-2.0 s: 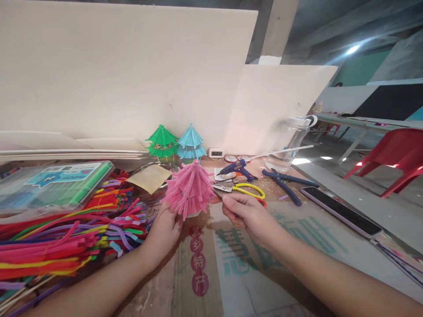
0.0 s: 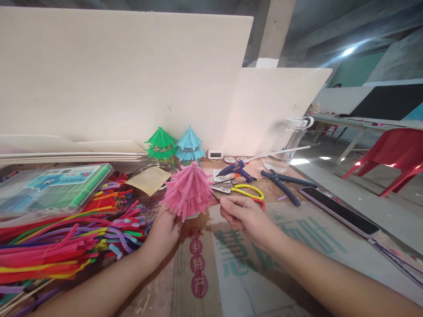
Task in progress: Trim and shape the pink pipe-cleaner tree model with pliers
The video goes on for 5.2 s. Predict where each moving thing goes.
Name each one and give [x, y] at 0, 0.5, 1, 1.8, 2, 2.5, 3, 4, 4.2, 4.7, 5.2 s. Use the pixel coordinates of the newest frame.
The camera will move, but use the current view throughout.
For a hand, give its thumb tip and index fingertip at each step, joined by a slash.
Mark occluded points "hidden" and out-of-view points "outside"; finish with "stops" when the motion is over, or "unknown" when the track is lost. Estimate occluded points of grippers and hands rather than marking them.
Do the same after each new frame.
right hand: [219, 197]/[225, 216] [218, 197]/[224, 216] [219, 198]/[227, 217] [219, 198]/[219, 213] [218, 198]/[223, 215] [219, 197]/[219, 212] [220, 196]/[215, 211] [220, 197]/[225, 214] [220, 196]/[223, 214] [219, 198]/[225, 215] [218, 197]/[215, 212]

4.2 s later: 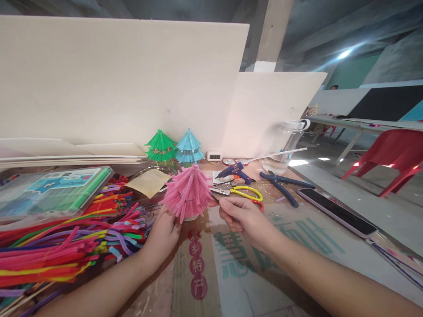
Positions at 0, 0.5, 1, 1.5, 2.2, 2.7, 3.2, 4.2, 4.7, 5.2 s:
left hand: [180, 214]/[190, 205] [180, 214]/[190, 205] [180, 214]/[190, 205] [181, 212]/[188, 204] [182, 215]/[191, 214] [182, 214]/[192, 212] [181, 215]/[192, 208] [181, 215]/[190, 213] stops
right hand: [218, 198]/[222, 215] [218, 200]/[224, 217] [217, 199]/[214, 214] [216, 200]/[224, 220] [219, 198]/[217, 213] [218, 198]/[216, 212] [218, 199]/[215, 212] [218, 197]/[228, 217] stops

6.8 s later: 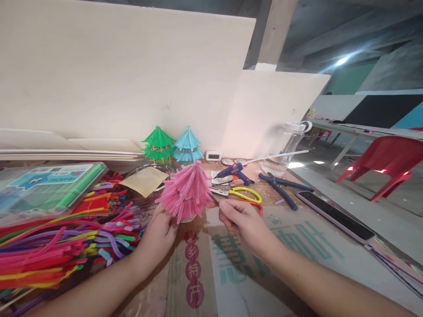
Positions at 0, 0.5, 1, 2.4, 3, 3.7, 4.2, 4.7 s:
pink pipe-cleaner tree model: [186, 192] [186, 192] [187, 192] [189, 190] [188, 190] [188, 191] [182, 190] [178, 185]
thin metal tweezers: [215, 201] [216, 200] [216, 201] [217, 197] [217, 199] [214, 205] [217, 195] [223, 190]
left hand: [177, 216]/[186, 215] [178, 216]/[186, 216] [177, 216]/[185, 217] [177, 214]/[187, 211] [177, 214]/[189, 209] [177, 212]/[185, 203] [174, 206]/[179, 201] [175, 203]/[173, 210]
right hand: [217, 200]/[225, 222] [217, 199]/[223, 219] [217, 200]/[228, 222] [218, 198]/[222, 215] [219, 197]/[226, 218] [214, 204]/[221, 223] [217, 196]/[210, 195] [224, 188]/[215, 195]

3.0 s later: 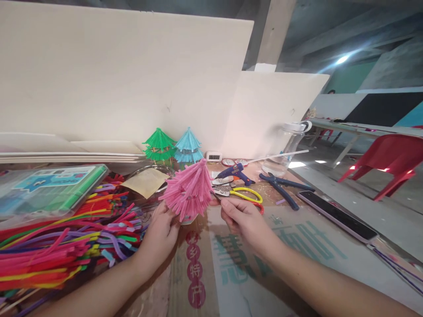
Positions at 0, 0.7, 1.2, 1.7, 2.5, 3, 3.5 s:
pink pipe-cleaner tree model: [190, 191] [189, 191] [183, 190] [179, 186] [185, 192] [188, 193] [190, 194]
thin metal tweezers: [218, 199] [215, 205] [218, 195] [224, 190] [223, 191] [224, 191] [233, 177]
left hand: [179, 215]/[190, 210] [179, 213]/[187, 204] [176, 207]/[180, 202] [176, 204]/[174, 211] [178, 211]/[177, 198] [182, 211]/[180, 198] [190, 215]/[185, 199]
right hand: [219, 198]/[227, 218] [215, 204]/[222, 223] [218, 197]/[211, 195] [224, 189]/[216, 195] [223, 189]/[219, 197] [224, 189]/[224, 200] [233, 181]/[227, 182]

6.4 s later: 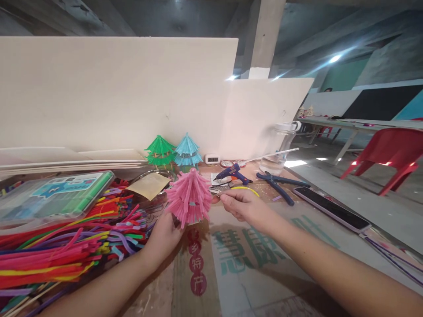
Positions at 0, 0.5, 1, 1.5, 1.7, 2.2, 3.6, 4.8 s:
right hand: [215, 197]/[228, 210] [215, 198]/[228, 209] [215, 197]/[223, 210] [217, 196]/[227, 209] [216, 196]/[219, 209] [217, 195]/[227, 210] [215, 196]/[226, 210] [215, 196]/[216, 208]

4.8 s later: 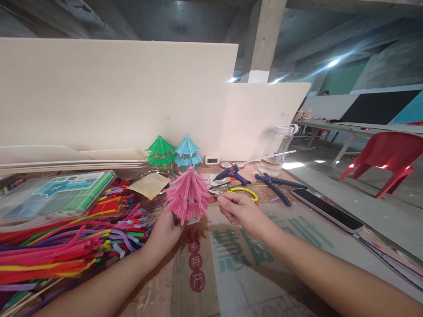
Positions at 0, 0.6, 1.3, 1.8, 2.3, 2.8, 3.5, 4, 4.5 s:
right hand: [214, 196]/[215, 207] [215, 194]/[219, 207] [215, 196]/[224, 209] [214, 196]/[220, 209] [215, 195]/[223, 210] stops

